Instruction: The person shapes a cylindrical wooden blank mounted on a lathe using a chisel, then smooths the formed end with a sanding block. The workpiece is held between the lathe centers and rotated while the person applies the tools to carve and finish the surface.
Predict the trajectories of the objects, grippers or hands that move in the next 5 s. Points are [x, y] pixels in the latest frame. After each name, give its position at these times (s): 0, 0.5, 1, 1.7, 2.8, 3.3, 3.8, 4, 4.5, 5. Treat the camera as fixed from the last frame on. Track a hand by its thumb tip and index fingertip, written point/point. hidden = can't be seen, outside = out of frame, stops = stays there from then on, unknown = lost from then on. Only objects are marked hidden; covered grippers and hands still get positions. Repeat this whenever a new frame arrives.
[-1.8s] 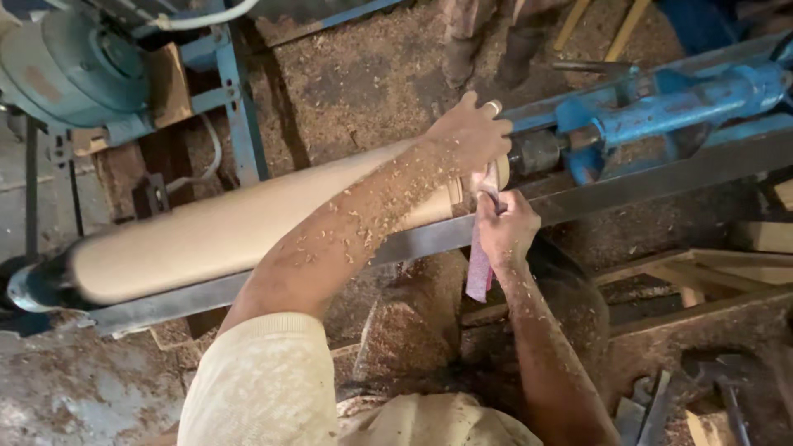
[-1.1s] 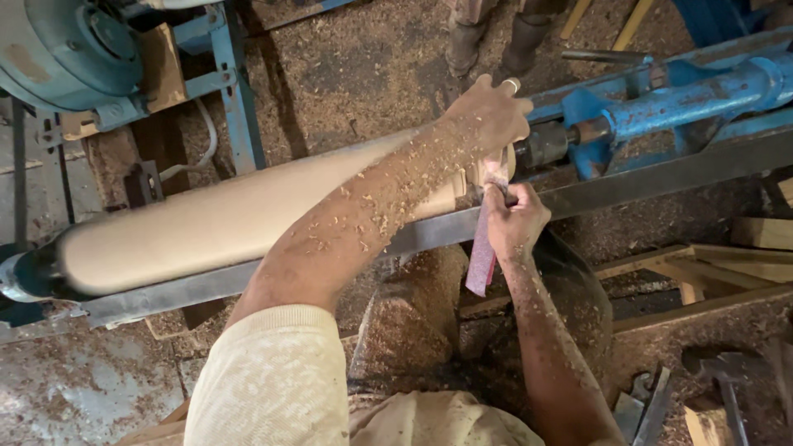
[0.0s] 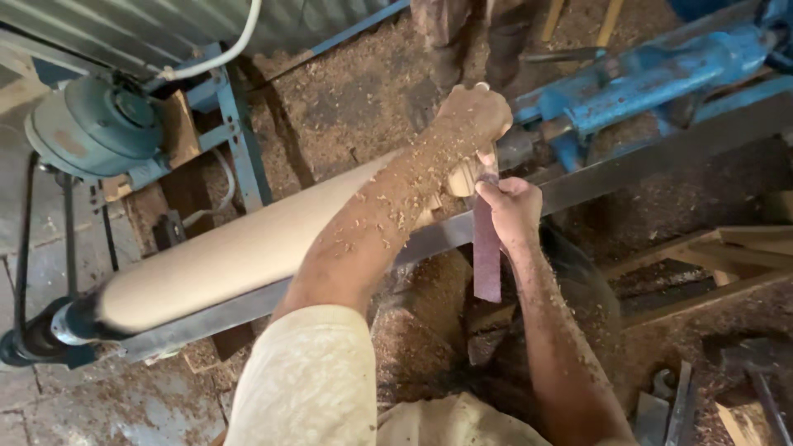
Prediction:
reddish-purple sandpaper strip: [486, 225] [481, 182] [483, 166] [478, 169] [480, 159] [473, 171] [481, 158] [479, 159] [485, 161] [478, 165]
left hand: [481, 154]/[489, 140] [482, 155]/[475, 145] [476, 146]/[469, 139] [470, 153]/[472, 129] [477, 131]/[455, 126] [478, 143]/[467, 112] [479, 139]/[466, 117] [475, 142]/[459, 140] [486, 141]/[464, 124] [489, 141]/[479, 111]
right hand: [481, 186]/[486, 191] [491, 180]/[489, 163] [478, 195]/[495, 156] [479, 195]/[493, 161] [489, 178]/[489, 153] [480, 196]/[490, 161] [484, 188]/[491, 156] [480, 183]/[486, 157] [490, 180]/[490, 157] [484, 194]/[494, 156]

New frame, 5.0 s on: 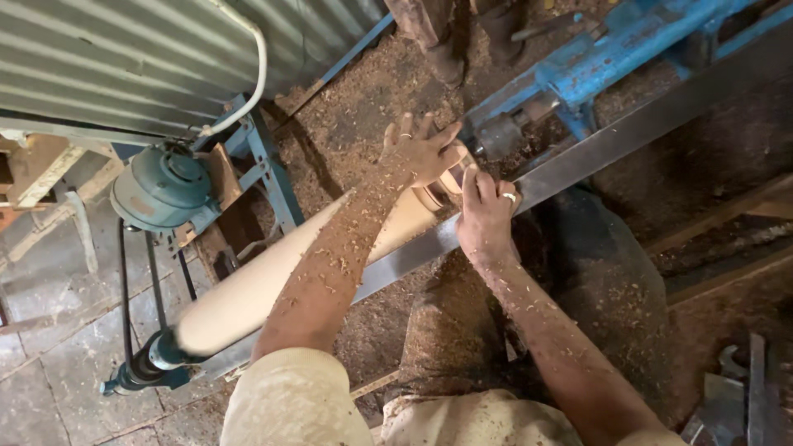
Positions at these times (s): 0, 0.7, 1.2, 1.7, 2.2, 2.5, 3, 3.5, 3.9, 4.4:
reddish-purple sandpaper strip: [461, 177] [455, 187] [458, 187] [475, 175] [482, 203] [480, 213] [473, 230] [496, 220] [484, 226] [481, 222]
left hand: [467, 152]/[458, 123] [454, 165]/[458, 126] [458, 161]/[459, 128] [474, 145]/[466, 128] [463, 172]/[468, 144] [458, 184]/[472, 147] [455, 180]/[466, 151] [470, 162]/[471, 135] [462, 153]/[464, 150] [459, 166]/[465, 149]
right hand: [472, 205]/[472, 168] [469, 208]/[467, 177] [469, 215]/[467, 178] [482, 196]/[480, 169] [471, 190]/[483, 187] [466, 193]/[480, 193] [465, 194]/[477, 194] [496, 187]/[488, 187] [474, 194]/[487, 198] [473, 194]/[488, 198]

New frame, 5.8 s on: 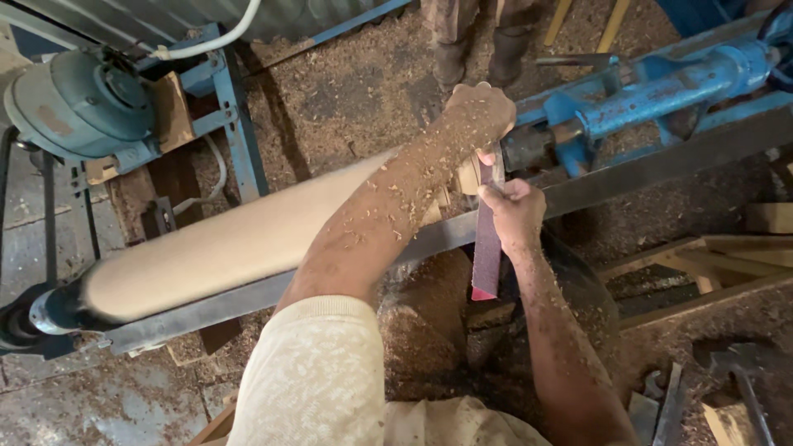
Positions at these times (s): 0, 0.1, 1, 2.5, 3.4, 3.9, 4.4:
reddish-purple sandpaper strip: [487, 223] [485, 223] [486, 224] [491, 214] [492, 176] [502, 162] hidden
left hand: [483, 164]/[490, 137] [482, 164]/[488, 137] [484, 164]/[494, 135] [487, 152]/[491, 122] [493, 152]/[481, 134] [507, 141]/[489, 118] [463, 154]/[475, 110]
right hand: [483, 189]/[493, 200] [481, 189]/[493, 200] [484, 188]/[494, 198] [485, 182]/[493, 189] [495, 182]/[500, 162] [492, 193]/[514, 159] [475, 182]/[480, 159]

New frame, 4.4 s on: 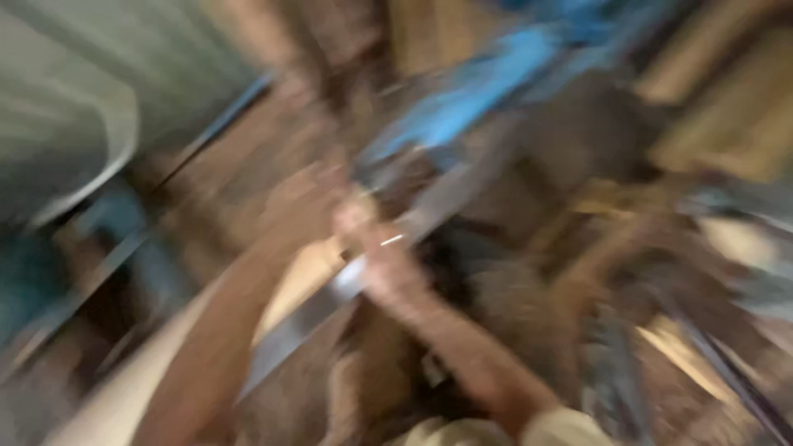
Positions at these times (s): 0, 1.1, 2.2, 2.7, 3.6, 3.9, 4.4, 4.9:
reddish-purple sandpaper strip: hidden hidden [404, 227] [408, 263] [412, 270] [417, 270] [408, 232] [403, 257]
left hand: [350, 214]/[347, 173] [388, 174]/[396, 157] [384, 184]/[392, 171] [381, 224]/[384, 204] [383, 227]/[390, 200] [387, 220]/[391, 199] [396, 208]/[395, 179] [381, 216]/[383, 217]
right hand: [354, 241]/[353, 219] [392, 200]/[394, 189] [407, 227]/[411, 204] [393, 240]/[406, 240] [404, 239]/[416, 245] [406, 240]/[413, 241] [401, 246]/[411, 212] [402, 251]/[402, 241]

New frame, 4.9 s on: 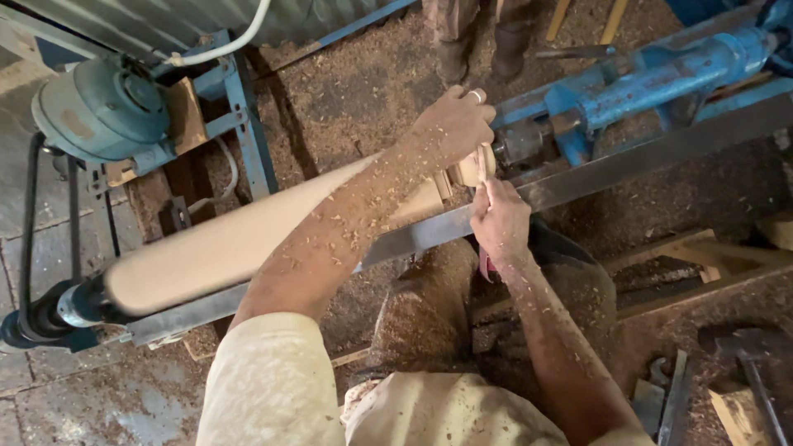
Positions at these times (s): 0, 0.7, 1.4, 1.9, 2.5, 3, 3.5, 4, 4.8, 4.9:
reddish-purple sandpaper strip: [483, 196] [484, 195] [490, 204] [486, 211] [498, 213] [501, 217] [471, 222] [462, 225] [465, 191] [464, 189]
left hand: [478, 146]/[478, 148] [473, 141]/[473, 139] [478, 157]/[481, 146] [469, 154]/[474, 125] [480, 156]/[484, 125] [490, 145]/[497, 123] [452, 157]/[458, 137] [443, 163]/[449, 142] [455, 153]/[448, 150] [453, 156]/[448, 152]
right hand: [484, 190]/[487, 180] [485, 188]/[486, 185] [489, 186]/[491, 183] [474, 169]/[485, 181] [483, 171]/[494, 185] [492, 168]/[494, 184] [455, 177]/[460, 182] [448, 182]/[458, 197] [464, 191]/[459, 166] [465, 192]/[458, 166]

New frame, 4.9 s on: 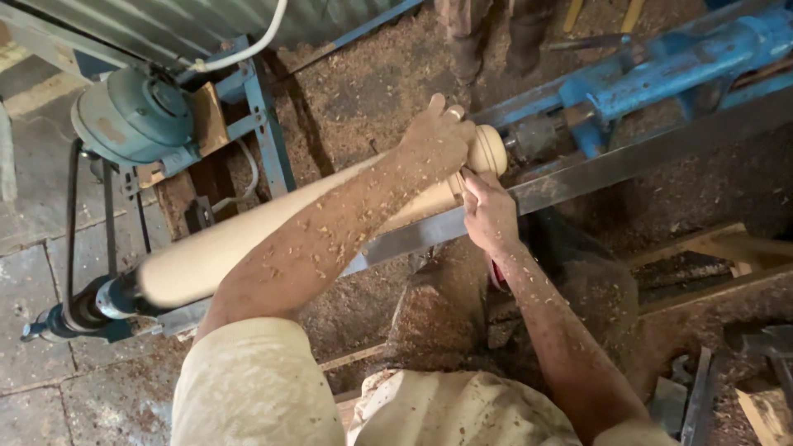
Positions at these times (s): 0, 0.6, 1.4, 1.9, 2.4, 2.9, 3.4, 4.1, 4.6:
reddish-purple sandpaper strip: [468, 190] [467, 190] [491, 220] [476, 219] [472, 218] [478, 166] [460, 180] [485, 189] [481, 197]
left hand: [456, 157]/[452, 154] [452, 176]/[449, 165] [463, 152]/[462, 144] [472, 139]/[464, 140] [473, 145]/[465, 140] [482, 142]/[471, 122] [465, 135]/[461, 118] [480, 137]/[480, 127] [470, 142]/[473, 132]
right hand: [469, 193]/[461, 167] [471, 197]/[463, 176] [477, 182]/[478, 179] [472, 173]/[486, 180] [476, 171]/[488, 179] [482, 181]/[492, 172] [472, 194]/[473, 168] [482, 174]/[492, 172] [476, 177]/[491, 181]

